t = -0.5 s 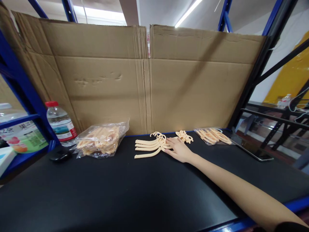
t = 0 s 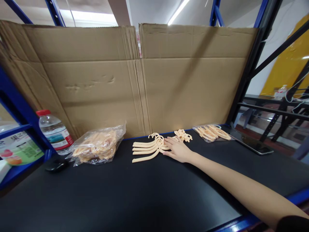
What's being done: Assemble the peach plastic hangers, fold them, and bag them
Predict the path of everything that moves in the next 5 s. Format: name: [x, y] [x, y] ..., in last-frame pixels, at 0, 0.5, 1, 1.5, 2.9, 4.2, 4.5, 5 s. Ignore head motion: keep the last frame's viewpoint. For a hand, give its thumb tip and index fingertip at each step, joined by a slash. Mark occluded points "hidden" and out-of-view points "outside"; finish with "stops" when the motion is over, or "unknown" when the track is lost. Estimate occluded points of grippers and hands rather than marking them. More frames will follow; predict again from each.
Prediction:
peach plastic hanger body: [158, 150] [158, 150] [158, 150] [159, 152] [156, 147] [155, 147] [154, 144] [147, 140]
right hand: [163, 152]/[162, 142] [176, 134]/[172, 130] [183, 137]/[180, 133] [182, 137]/[179, 137] [181, 139]/[181, 139] [179, 149]/[182, 148] [178, 145]/[179, 145] [188, 134]/[187, 134]

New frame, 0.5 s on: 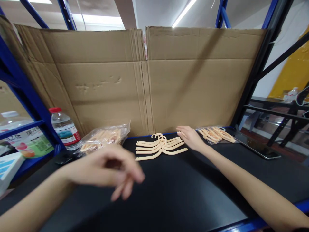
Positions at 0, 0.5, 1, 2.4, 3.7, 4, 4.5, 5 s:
peach plastic hanger body: [162, 150] [162, 150] [162, 151] [159, 146] [158, 146] [157, 143] [151, 139] [160, 162]
small peach hanger end piece: hidden hidden hidden [192, 135] [191, 139] [190, 139] [192, 137] [198, 157]
right hand: [179, 134]/[176, 130] [186, 137]/[183, 134] [185, 138]/[182, 137] [184, 140]/[184, 139] [182, 149]/[185, 148] [181, 145]/[182, 146] [191, 135]/[190, 135] [197, 157]/[197, 157]

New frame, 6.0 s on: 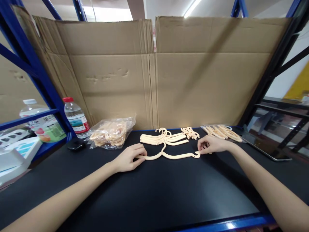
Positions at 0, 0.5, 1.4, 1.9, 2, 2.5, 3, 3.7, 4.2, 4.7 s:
peach plastic hanger body: [164, 140] [164, 140] [164, 140] [164, 140] [164, 140] [164, 140] [164, 140] [164, 139] [164, 138] [163, 128]
small peach hanger end piece: hidden hidden hidden hidden hidden [194, 131] [196, 125] [194, 131] [193, 124] [204, 124]
left hand: [145, 157]/[146, 159] [143, 147]/[144, 149] [141, 146]/[142, 146] [142, 146]/[142, 146] [142, 146]/[142, 146] [142, 146]/[142, 146] [140, 145]/[142, 144] [149, 143]/[150, 142] [152, 140]/[151, 141] [149, 135]/[151, 133]
right hand: [199, 154]/[201, 153] [198, 142]/[198, 143] [193, 135]/[190, 133] [192, 135]/[189, 136] [192, 135]/[189, 136] [196, 130]/[191, 130] [203, 125]/[198, 123] [196, 129]/[193, 128] [195, 131]/[198, 128] [195, 131]/[197, 131]

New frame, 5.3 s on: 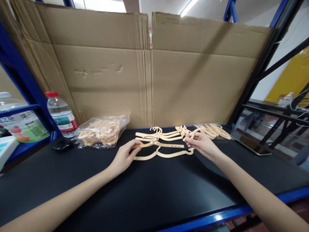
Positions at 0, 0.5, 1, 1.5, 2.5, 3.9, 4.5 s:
peach plastic hanger body: [156, 142] [156, 141] [157, 142] [157, 142] [153, 152] [160, 152] [161, 151]
small peach hanger end piece: [194, 133] [188, 139] [187, 138] [191, 135] [194, 146] [193, 153] [191, 151]
left hand: [141, 147]/[143, 147] [141, 148]/[143, 147] [141, 148]/[144, 147] [142, 148]/[144, 147] [134, 156]/[130, 159] [141, 159]/[147, 157] [139, 157]/[146, 155]
right hand: [186, 139]/[187, 140] [184, 145]/[186, 146] [183, 146]/[185, 147] [182, 144]/[186, 144] [194, 146]/[195, 145] [187, 162]/[183, 156] [184, 157]/[183, 153]

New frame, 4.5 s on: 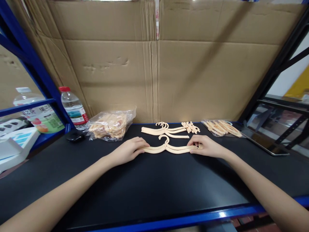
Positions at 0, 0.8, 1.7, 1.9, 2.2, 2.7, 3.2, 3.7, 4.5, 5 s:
peach plastic hanger body: [165, 133] [165, 133] [165, 133] [165, 133] [165, 133] [165, 133] [165, 133] [164, 133] [163, 123] [158, 126]
small peach hanger end piece: hidden hidden hidden hidden hidden hidden hidden [189, 124] [191, 111] [186, 119]
left hand: [145, 150]/[151, 149] [142, 150]/[146, 146] [141, 143]/[143, 143] [141, 143]/[143, 143] [141, 143]/[143, 143] [141, 143]/[142, 143] [141, 143]/[142, 143] [147, 136]/[149, 133] [150, 127]/[152, 129] [145, 138]/[149, 136]
right hand: [189, 152]/[189, 148] [188, 150]/[188, 146] [205, 133]/[200, 131] [204, 133]/[199, 132] [202, 133]/[199, 131] [200, 132]/[199, 131] [200, 132]/[198, 132] [189, 125]/[187, 125] [193, 109]/[190, 110] [192, 129]/[192, 128]

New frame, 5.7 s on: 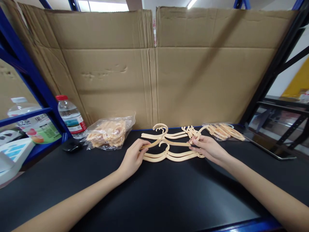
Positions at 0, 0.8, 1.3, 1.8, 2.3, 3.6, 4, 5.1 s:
peach plastic hanger body: [162, 139] [162, 139] [162, 137] [157, 129] [167, 161] stops
small peach hanger end piece: [199, 133] [198, 134] [201, 134] [203, 131] [206, 155] [210, 156] stops
left hand: [146, 148]/[150, 146] [146, 148]/[150, 147] [147, 148]/[151, 146] [144, 143]/[145, 140] [148, 164]/[146, 166] [148, 158]/[149, 154] [149, 155]/[149, 151] [151, 140]/[152, 140]
right hand: [192, 141]/[193, 141] [191, 143]/[193, 143] [191, 141]/[193, 141] [202, 132]/[200, 131] [207, 155]/[208, 154] unknown

